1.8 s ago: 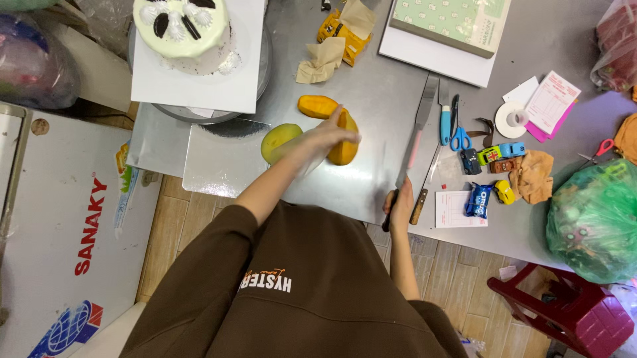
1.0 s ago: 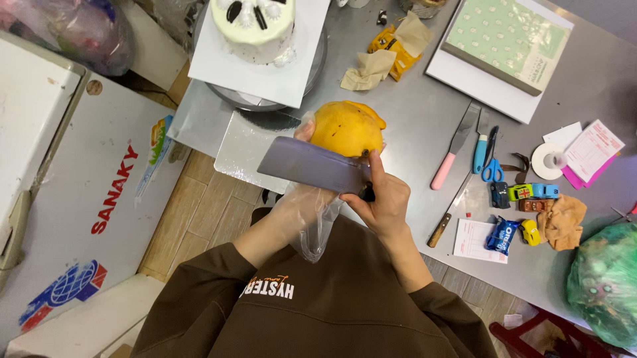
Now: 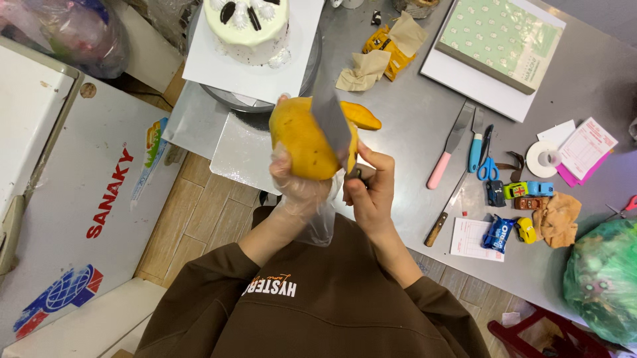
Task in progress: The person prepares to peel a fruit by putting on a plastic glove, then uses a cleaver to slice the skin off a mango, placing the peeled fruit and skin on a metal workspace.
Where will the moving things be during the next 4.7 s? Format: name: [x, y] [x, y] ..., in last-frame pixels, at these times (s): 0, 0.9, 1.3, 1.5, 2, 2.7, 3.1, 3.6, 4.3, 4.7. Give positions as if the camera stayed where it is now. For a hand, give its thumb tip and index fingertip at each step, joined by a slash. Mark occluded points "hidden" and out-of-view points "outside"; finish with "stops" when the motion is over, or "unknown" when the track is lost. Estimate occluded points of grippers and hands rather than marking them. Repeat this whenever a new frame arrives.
large yellow mango: [309, 138] [331, 146] [330, 152] [325, 145] [319, 131] [312, 142] [315, 153] [315, 167] [312, 184] [307, 187]
steel cleaver with black handle: [332, 117] [305, 184] [302, 201] [301, 198] [284, 171] [284, 182] [285, 182] [292, 180] [309, 193] [300, 148]
left hand: [279, 154]/[283, 99] [306, 121]/[333, 124] [308, 144]/[331, 135] [307, 153]/[320, 110] [301, 150]/[326, 94] [284, 154]/[328, 107] [294, 156]/[330, 116] [304, 129]/[337, 129] [306, 168]/[345, 153] [313, 195]/[321, 166]
right hand: [354, 184]/[362, 144] [342, 197]/[336, 168] [342, 217]/[350, 166] [343, 220]/[348, 173] [328, 208]/[339, 166] [332, 210]/[330, 175] [331, 207]/[337, 165] [340, 206]/[339, 157] [354, 211]/[346, 163] [349, 174]/[341, 141]

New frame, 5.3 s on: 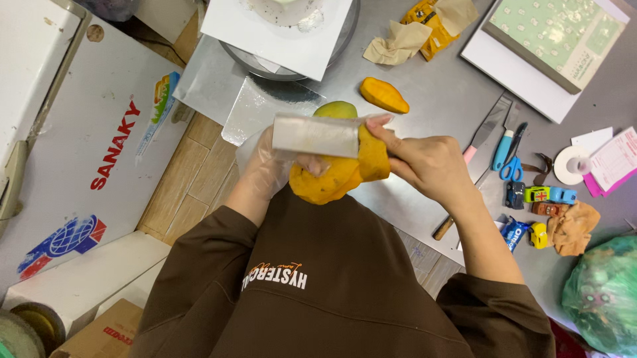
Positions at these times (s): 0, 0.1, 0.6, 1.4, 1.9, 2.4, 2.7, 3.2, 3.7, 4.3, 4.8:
large yellow mango: [326, 172] [332, 169] [357, 164] [362, 173] [378, 176] [312, 131] [315, 132] [350, 133] [351, 131] [351, 127] [356, 121]
steel cleaver with black handle: [328, 137] [333, 129] [357, 135] [359, 174] [360, 187] [408, 131] [387, 133] [327, 188] [324, 186] [321, 180] [319, 168]
left hand: [320, 159]/[322, 143] [321, 139]/[331, 130] [338, 125]/[365, 122] [340, 149]/[363, 155] [375, 162]/[389, 164] [283, 117]/[323, 96] [289, 112]/[334, 106] [327, 106]/[369, 95] [333, 116]/[366, 101] [329, 113]/[348, 104] [330, 114]/[349, 106]
right hand: [381, 163]/[371, 124] [386, 157]/[377, 118] [410, 162]/[406, 121] [415, 189]/[404, 152] [418, 199]/[408, 170] [437, 164]/[440, 130] [402, 161]/[407, 139] [356, 208]/[373, 165] [355, 204]/[367, 165] [354, 200]/[368, 160] [359, 192]/[377, 152]

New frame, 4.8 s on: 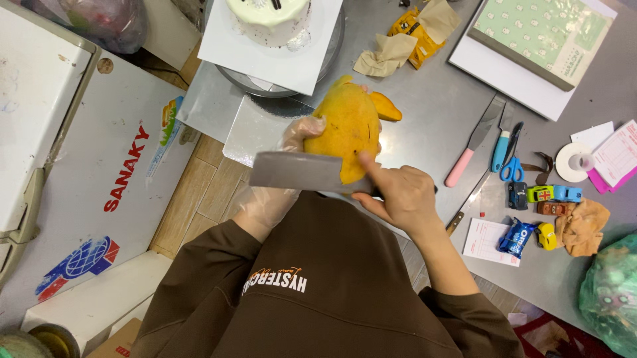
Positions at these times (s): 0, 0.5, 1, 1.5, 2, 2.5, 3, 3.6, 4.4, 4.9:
large yellow mango: [344, 126] [347, 122] [343, 119] [337, 127] [338, 138] [332, 150] [326, 166] [321, 177] [318, 137] [327, 131]
steel cleaver with black handle: [311, 173] [308, 150] [315, 158] [318, 160] [323, 162] [322, 156] [308, 141] [318, 138] [326, 182] [303, 181]
left hand: [317, 120]/[338, 112] [322, 120]/[342, 110] [313, 131]/[337, 111] [329, 127]/[366, 94] [352, 124]/[377, 100] [340, 132]/[368, 109] [335, 136]/[358, 119] [298, 164]/[314, 156] [290, 116]/[326, 113] [307, 134]/[329, 99]
right hand: [352, 196]/[366, 155] [348, 184]/[365, 150] [359, 184]/[367, 144] [364, 180]/[370, 143] [370, 183]/[373, 139] [373, 178]/[372, 127] [362, 164]/[360, 132] [370, 161]/[360, 131] [365, 202]/[384, 152] [342, 204]/[346, 160]

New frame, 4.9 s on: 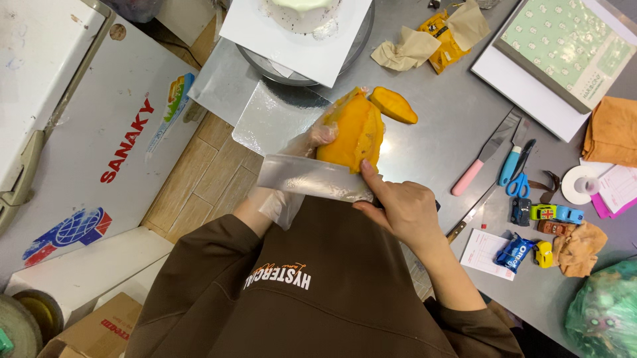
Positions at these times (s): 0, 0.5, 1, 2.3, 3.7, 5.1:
large yellow mango: [350, 131] [348, 128] [355, 137] [338, 148] [362, 139] [362, 135]
steel cleaver with black handle: [318, 179] [330, 170] [327, 163] [408, 144] [337, 191] [319, 185]
left hand: [331, 132]/[354, 99] [326, 137]/[363, 90] [329, 145]/[353, 106] [307, 125]/[350, 116] [350, 101]/[378, 88] [347, 117]/[371, 78]
right hand: [355, 206]/[366, 163] [366, 203]/[384, 157] [371, 199]/[401, 143] [431, 182]/[411, 159] [372, 213]/[386, 175] [361, 207]/[369, 164]

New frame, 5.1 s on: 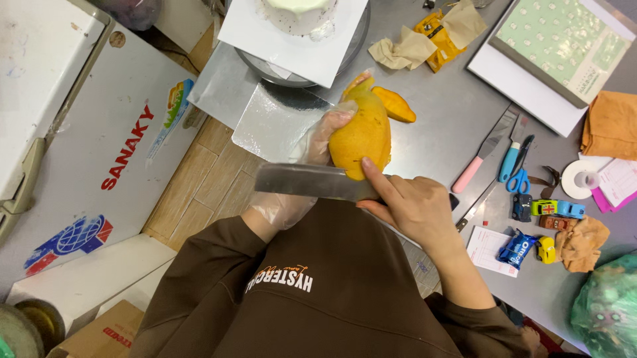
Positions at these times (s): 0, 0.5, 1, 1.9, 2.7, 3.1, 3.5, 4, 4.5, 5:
large yellow mango: [359, 131] [363, 128] [361, 123] [357, 115] [344, 116] [359, 118] [358, 118] [356, 108] [352, 117] [351, 132]
steel cleaver with black handle: [318, 182] [322, 183] [318, 179] [336, 175] [367, 149] [327, 181] [323, 177] [318, 159] [338, 154] [343, 156]
left hand: [344, 114]/[367, 75] [350, 123]/[371, 76] [342, 112]/[368, 63] [336, 110]/[365, 77] [335, 134]/[347, 81] [332, 116]/[366, 81] [332, 121]/[366, 92] [323, 119]/[361, 92] [315, 124]/[348, 113] [321, 123]/[360, 112]
right hand: [361, 204]/[367, 160] [365, 214]/[366, 169] [364, 205]/[369, 159] [370, 204]/[400, 151] [378, 200]/[423, 145] [361, 213]/[396, 157] [356, 205]/[394, 148] [357, 195]/[400, 136] [366, 192]/[413, 131] [373, 195]/[419, 130]

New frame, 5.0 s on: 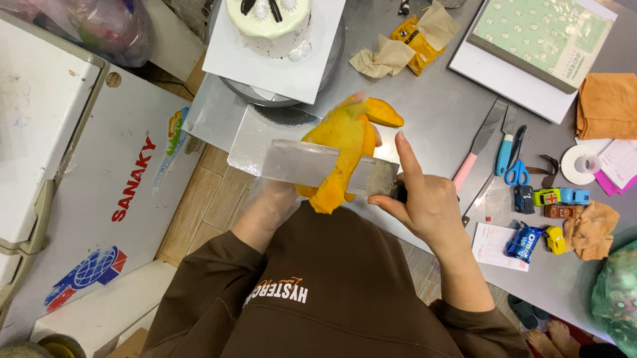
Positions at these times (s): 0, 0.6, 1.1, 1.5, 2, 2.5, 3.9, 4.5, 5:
large yellow mango: [336, 144] [332, 181] [328, 156] [327, 143] [351, 137] [343, 131] [365, 120] [357, 124] [358, 129]
steel cleaver with black handle: [330, 169] [338, 154] [382, 124] [379, 135] [314, 198] [308, 191] [337, 182] [338, 179] [338, 146]
left hand: [306, 140]/[345, 123] [326, 147]/[369, 129] [305, 129]/[336, 132] [309, 121]/[332, 120] [323, 121]/[344, 95] [326, 119]/[346, 107] [347, 127]/[365, 105] [347, 133]/[371, 91] [346, 146]/[371, 91]
right hand: [365, 203]/[401, 136] [377, 194]/[399, 131] [410, 177]/[414, 141] [391, 184]/[416, 146] [359, 218]/[369, 172] [354, 211]/[367, 165] [379, 199]/[408, 142] [381, 209]/[396, 145] [376, 194]/[391, 152]

